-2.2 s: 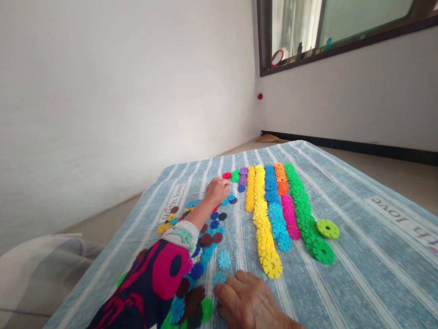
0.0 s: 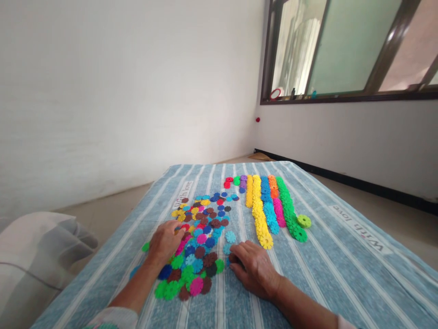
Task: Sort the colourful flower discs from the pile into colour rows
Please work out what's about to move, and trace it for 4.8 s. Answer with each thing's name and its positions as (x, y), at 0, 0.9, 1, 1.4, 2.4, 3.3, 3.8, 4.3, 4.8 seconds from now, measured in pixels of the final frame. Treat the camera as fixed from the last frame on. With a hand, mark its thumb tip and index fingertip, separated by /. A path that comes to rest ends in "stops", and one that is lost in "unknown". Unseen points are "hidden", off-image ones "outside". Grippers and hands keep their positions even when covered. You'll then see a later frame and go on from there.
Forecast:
left hand: (183, 228)/(183, 226) (185, 231)/(186, 230) (188, 230)/(190, 232) (202, 236)/(201, 234) (199, 242)/(207, 232) (198, 240)/(202, 239) (200, 241)/(197, 243) (195, 244)/(196, 241) (201, 235)/(198, 239)

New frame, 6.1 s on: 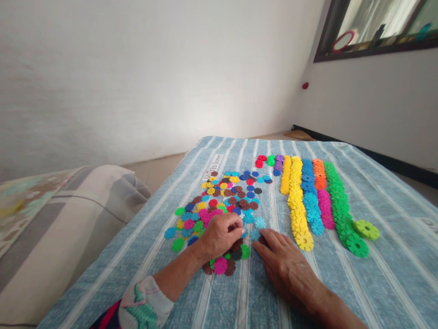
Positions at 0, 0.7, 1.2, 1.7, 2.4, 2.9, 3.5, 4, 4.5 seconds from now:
left hand: (242, 229)/(240, 234) (245, 229)/(241, 234) (260, 246)/(256, 251) (262, 257)/(259, 257) (229, 230)/(232, 226) (221, 234)/(226, 229) (220, 218)/(228, 215) (217, 206)/(219, 197) (221, 221)/(229, 215)
right hand: (269, 259)/(252, 249) (264, 250)/(258, 255) (267, 249)/(264, 251) (264, 256)/(260, 255) (267, 258)/(265, 263) stops

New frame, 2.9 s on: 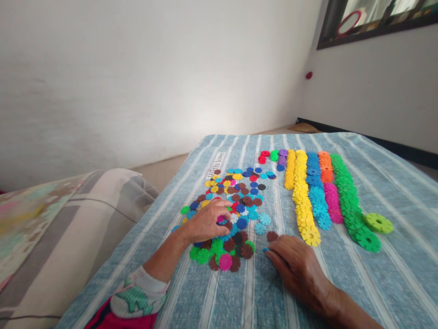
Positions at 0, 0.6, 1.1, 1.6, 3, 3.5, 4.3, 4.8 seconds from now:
blue flower disc: (266, 250) (265, 250) (266, 250) (266, 250) (267, 242) (266, 239) (267, 243) (324, 215)
blue flower disc: hidden hidden hidden (224, 212) (262, 237) (264, 235) (266, 240) (322, 213)
left hand: (226, 231)/(230, 225) (223, 215)/(231, 212) (220, 203)/(222, 194) (225, 218)/(233, 211) (263, 241)/(267, 243) (263, 241)/(274, 234) (265, 248)/(282, 232) (269, 252)/(281, 240)
right hand: (271, 252)/(270, 258) (270, 252)/(270, 258) (270, 251)/(269, 256) (270, 252)/(269, 257) (272, 246)/(270, 250) (272, 238)/(265, 242) (269, 247)/(267, 253) (325, 215)/(325, 221)

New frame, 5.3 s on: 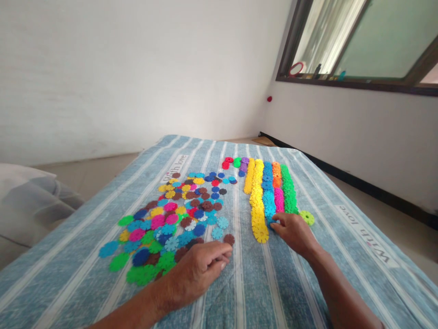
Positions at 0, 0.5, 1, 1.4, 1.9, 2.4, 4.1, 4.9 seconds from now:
left hand: (222, 261)/(230, 268) (219, 263)/(228, 269) (222, 272)/(227, 279) (218, 259)/(218, 270) (184, 238)/(175, 247) (192, 247)/(187, 243) (185, 238)/(185, 239) (187, 238)/(185, 235)
right hand: (274, 224)/(272, 228) (274, 226)/(271, 218) (262, 229)/(261, 231) (231, 267)/(234, 280) (229, 264)/(232, 272) stops

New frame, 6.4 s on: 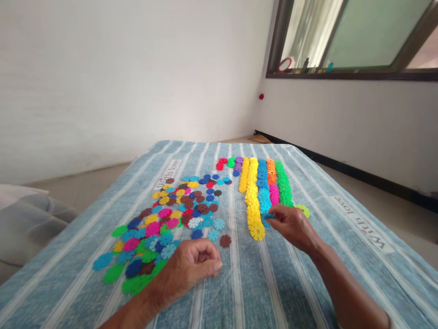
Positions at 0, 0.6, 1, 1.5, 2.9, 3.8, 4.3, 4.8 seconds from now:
blue flower disc: (269, 216) (269, 222) (270, 222) hidden (269, 228) stops
left hand: (220, 266)/(216, 269) (221, 269)/(214, 275) (221, 268)/(215, 275) (202, 245)/(198, 251) (150, 255)/(151, 255) (149, 261)/(145, 267) (154, 269)/(152, 266) (160, 256)/(152, 257)
right hand: (268, 220)/(267, 222) (273, 227)/(267, 222) (274, 226)/(268, 220) (252, 233)/(254, 239) (234, 260)/(232, 266) stops

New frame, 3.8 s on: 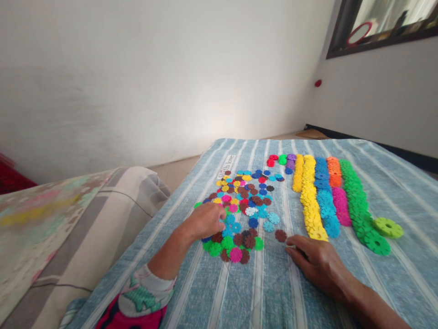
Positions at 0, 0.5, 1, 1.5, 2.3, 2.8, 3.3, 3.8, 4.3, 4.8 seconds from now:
blue flower disc: hidden hidden hidden hidden hidden (236, 215) (272, 248) (319, 223) (331, 226) (332, 230)
left hand: (219, 226)/(217, 229) (222, 233)/(222, 231) (226, 225)/(222, 224) (229, 223)/(228, 221) (228, 222)/(227, 219) (238, 218)/(230, 219) (266, 253)/(260, 255) (270, 252)/(266, 256) stops
right hand: (289, 247)/(285, 250) (290, 247)/(285, 251) (290, 247)/(286, 252) (290, 247)/(285, 251) (289, 246)/(285, 249) (287, 240)/(285, 244) (277, 256)/(275, 258) (319, 222)/(324, 232) (335, 225)/(337, 234) (338, 215)/(340, 223)

